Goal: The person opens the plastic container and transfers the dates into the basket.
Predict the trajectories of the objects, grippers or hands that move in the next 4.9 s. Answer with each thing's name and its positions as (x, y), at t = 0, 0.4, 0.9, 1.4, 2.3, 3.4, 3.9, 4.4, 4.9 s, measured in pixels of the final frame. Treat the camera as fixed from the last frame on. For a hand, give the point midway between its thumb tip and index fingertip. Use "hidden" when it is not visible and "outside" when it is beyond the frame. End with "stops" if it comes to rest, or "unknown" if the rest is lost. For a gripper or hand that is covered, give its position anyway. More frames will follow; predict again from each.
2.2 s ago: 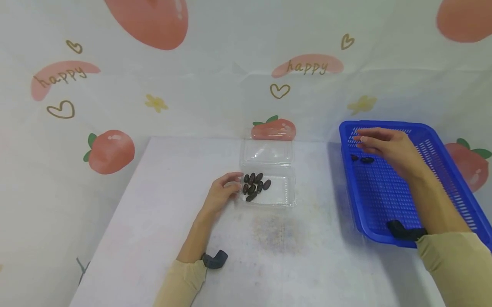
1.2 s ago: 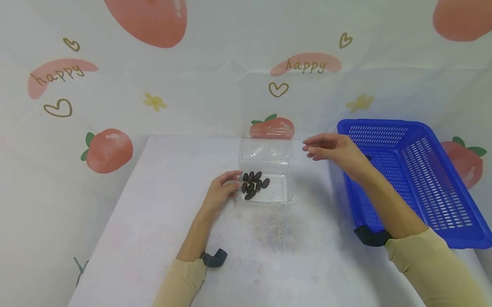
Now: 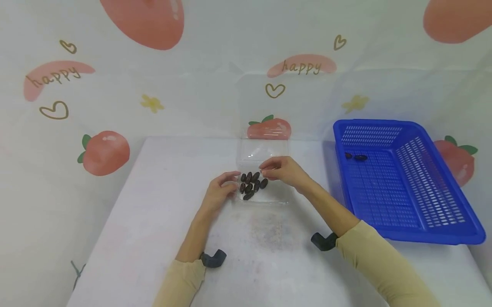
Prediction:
dark brown date: (264, 183) (264, 183) (264, 183) (262, 187) (263, 184) (265, 177) (269, 169) (286, 165) (310, 156)
right hand: (260, 172) (259, 177) (261, 179) (261, 182) (260, 189) (259, 174) (269, 168) (285, 163) (310, 155)

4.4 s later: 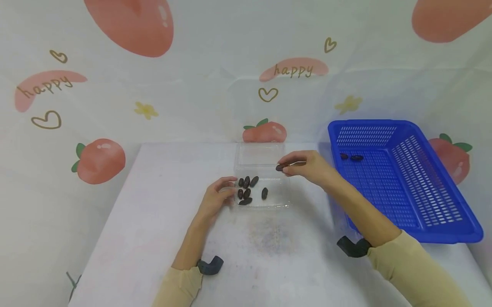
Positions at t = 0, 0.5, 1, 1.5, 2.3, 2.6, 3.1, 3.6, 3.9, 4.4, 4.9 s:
dark brown date: (281, 168) (304, 158) (331, 145) (348, 142) (346, 155) (346, 160) (346, 166) stops
right hand: (280, 166) (304, 158) (332, 144) (349, 141) (350, 153) (348, 160) (345, 166) (346, 168) (346, 169) (351, 163) (354, 149)

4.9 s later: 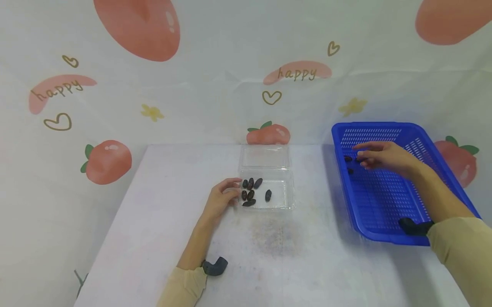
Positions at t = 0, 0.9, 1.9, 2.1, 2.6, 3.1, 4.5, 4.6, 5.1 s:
right hand: (358, 151) (328, 147) (286, 165) (280, 168) (268, 176) (263, 178) (265, 199) (264, 199) (261, 202)

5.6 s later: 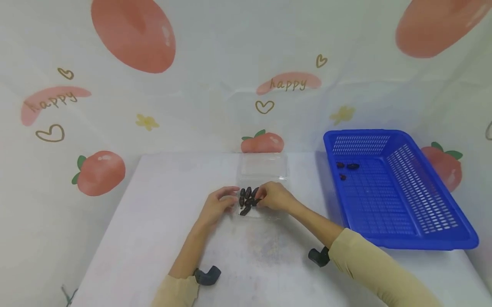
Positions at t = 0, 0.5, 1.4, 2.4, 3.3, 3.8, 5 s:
dark brown date: (255, 201) (254, 194) (295, 167) (335, 156) (347, 159) (355, 169) (352, 177)
right hand: (255, 205) (255, 196) (297, 166) (342, 155) (353, 158) (360, 168) (360, 177)

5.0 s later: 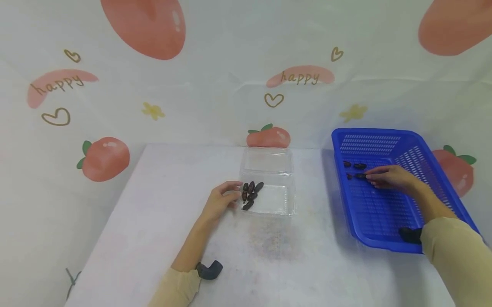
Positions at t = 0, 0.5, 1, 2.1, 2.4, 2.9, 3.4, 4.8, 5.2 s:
right hand: (366, 176) (372, 167) (373, 149) (322, 151) (308, 155) (284, 164) (268, 172) (259, 187) (255, 194)

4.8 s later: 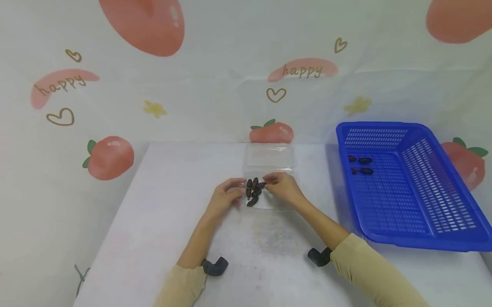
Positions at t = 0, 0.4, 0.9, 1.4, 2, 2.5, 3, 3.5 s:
dark brown date: (261, 186) (258, 189) (257, 191) (258, 187) (263, 181) (275, 171) (303, 158) (327, 151)
right hand: (262, 184) (259, 190) (258, 193) (259, 188) (263, 181) (276, 170) (305, 156) (331, 148)

